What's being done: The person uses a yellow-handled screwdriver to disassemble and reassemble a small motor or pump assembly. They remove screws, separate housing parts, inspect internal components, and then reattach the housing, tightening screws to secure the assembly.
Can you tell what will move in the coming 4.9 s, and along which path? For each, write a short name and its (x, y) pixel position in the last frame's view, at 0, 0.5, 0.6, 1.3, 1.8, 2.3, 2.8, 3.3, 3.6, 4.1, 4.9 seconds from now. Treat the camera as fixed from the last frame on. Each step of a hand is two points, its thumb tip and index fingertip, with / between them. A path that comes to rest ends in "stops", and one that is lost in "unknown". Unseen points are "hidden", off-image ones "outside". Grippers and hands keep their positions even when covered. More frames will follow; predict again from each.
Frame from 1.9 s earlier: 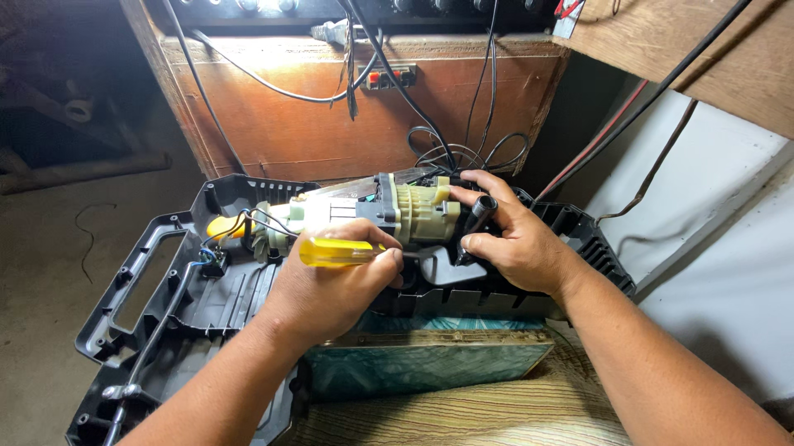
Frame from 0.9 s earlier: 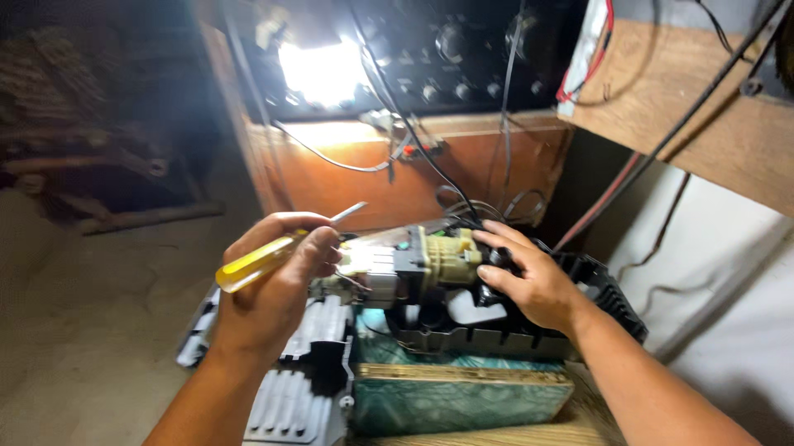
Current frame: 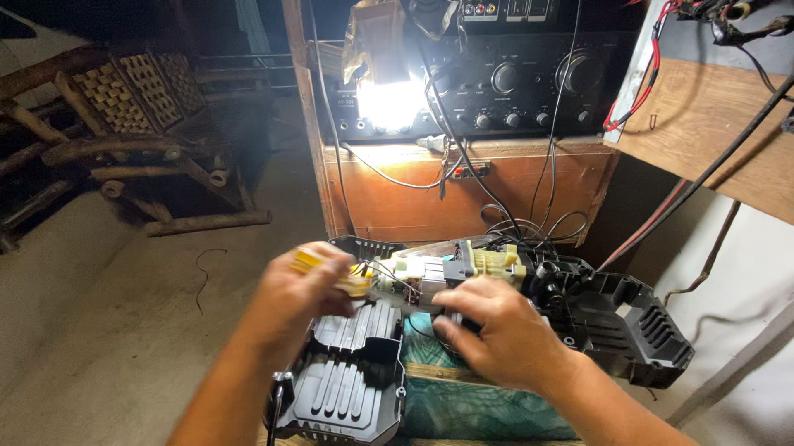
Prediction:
yellow-handled screwdriver: (341, 278) (338, 260) (348, 257) (360, 257) (375, 332) (392, 330) (392, 330) (392, 330) hidden hidden hidden
thin motor wires: (388, 275) (388, 275) (388, 275) (393, 279) (385, 278) (411, 288) (397, 270) (412, 274) (420, 277) stops
left hand: (341, 255)/(346, 268) (357, 250)/(348, 255) (364, 259)/(355, 247) (376, 249)/(376, 238) (386, 350)/(381, 327) (403, 284)/(403, 278) (395, 249)/(400, 248) (401, 261)/(404, 261) (415, 273)/(417, 272) (417, 280)/(418, 272) (420, 280)/(420, 273)
right hand: (442, 329)/(438, 307) (438, 323)/(444, 300) (432, 321)/(434, 290) (419, 311)/(417, 285) (437, 317)/(425, 282) (449, 353)/(447, 333) (440, 304)/(446, 291) (433, 283)/(444, 255) (430, 280)/(442, 265) (433, 280)/(433, 262) (433, 279)/(431, 264)

